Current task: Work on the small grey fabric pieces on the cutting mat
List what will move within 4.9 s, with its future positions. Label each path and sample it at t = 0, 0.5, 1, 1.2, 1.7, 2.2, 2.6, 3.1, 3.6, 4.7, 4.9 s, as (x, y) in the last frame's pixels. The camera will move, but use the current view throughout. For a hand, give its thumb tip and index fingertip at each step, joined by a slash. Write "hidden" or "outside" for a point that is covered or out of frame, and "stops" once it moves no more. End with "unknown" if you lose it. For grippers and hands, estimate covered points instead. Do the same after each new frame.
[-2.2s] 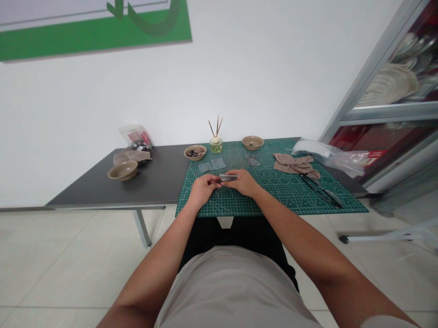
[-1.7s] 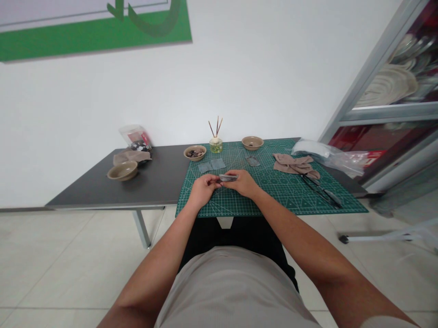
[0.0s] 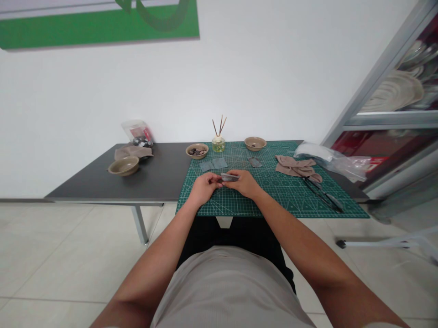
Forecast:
small grey sheet: (230, 178) (229, 179) (230, 178) (230, 177) (232, 171) (223, 167) stops
small dark brown piece: (218, 180) (218, 182) (219, 181) (218, 180) (214, 177) (215, 168) hidden hidden hidden (215, 172) (216, 172)
left hand: (220, 185)/(222, 181) (221, 186)/(221, 183) (220, 186)/(222, 182) (220, 185)/(222, 181) (217, 181)/(218, 175) (222, 171)/(220, 168) (220, 174)/(222, 172) (221, 173)/(220, 173) stops
right hand: (224, 184)/(224, 182) (224, 185)/(223, 182) (224, 185)/(224, 182) (224, 184)/(224, 181) (231, 171)/(230, 170) (228, 169)/(222, 165) (224, 175)/(218, 167) stops

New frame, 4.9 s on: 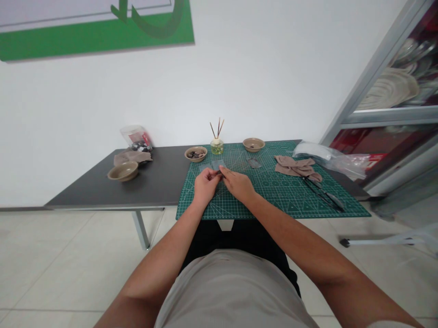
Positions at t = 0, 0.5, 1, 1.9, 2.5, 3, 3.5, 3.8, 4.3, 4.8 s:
left hand: (220, 176)/(218, 176) (220, 173)/(216, 173) (219, 174)/(219, 174) (220, 174)/(218, 172) (220, 175)/(220, 175) (220, 173)/(216, 174) (219, 172)/(215, 167) (219, 172)/(217, 170) (220, 175)/(221, 177) (221, 174)/(221, 175)

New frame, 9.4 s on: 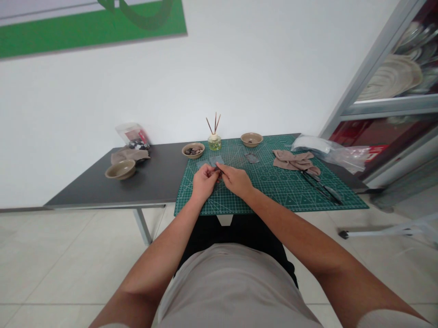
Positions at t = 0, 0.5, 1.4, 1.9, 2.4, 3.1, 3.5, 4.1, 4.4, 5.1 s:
small grey sheet: (218, 168) (217, 166) (221, 170) (221, 171) (220, 170) (223, 170) (219, 173) (220, 175) (223, 175) (218, 177)
small dark brown piece: (214, 170) (213, 168) (215, 168) (215, 169) (216, 169) (215, 167) (205, 165) (219, 169) (225, 165) (221, 174)
left hand: (219, 171)/(215, 174) (218, 170)/(215, 171) (219, 170)/(216, 172) (219, 170)/(216, 172) (221, 172)/(216, 173) (218, 168)/(215, 170) (210, 164)/(206, 161) (218, 175)/(219, 172) (219, 177)/(223, 169) (215, 179)/(217, 177)
right hand: (223, 174)/(215, 164) (225, 172)/(214, 163) (225, 172)/(217, 164) (225, 172)/(217, 164) (224, 173)/(217, 164) (226, 170)/(222, 163) (221, 175)/(222, 163) (217, 173)/(219, 170) (224, 167)/(225, 165) (217, 178)/(220, 175)

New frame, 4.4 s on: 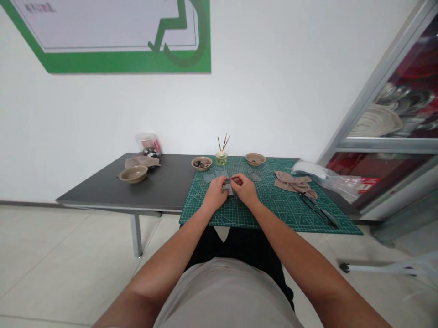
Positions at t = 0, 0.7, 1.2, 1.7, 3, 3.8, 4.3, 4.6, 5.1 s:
small dark brown piece: (231, 179) (226, 188) stops
left hand: (225, 190)/(229, 183) (220, 192)/(222, 190) stops
right hand: (230, 182)/(230, 180) (222, 191)/(224, 189) stops

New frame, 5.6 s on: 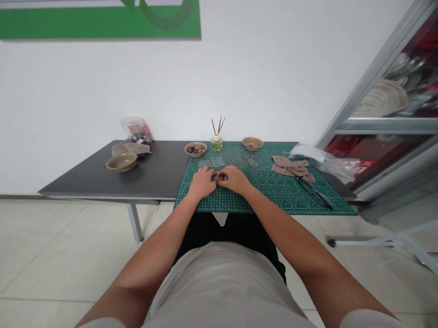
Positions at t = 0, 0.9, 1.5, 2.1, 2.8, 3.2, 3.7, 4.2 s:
right hand: (219, 180)/(219, 179) (220, 179)/(221, 178) (220, 177)/(221, 177) (219, 179)/(220, 178) (220, 176)/(220, 175) (220, 177)/(219, 176) (220, 179)/(220, 178) (221, 178)/(222, 169)

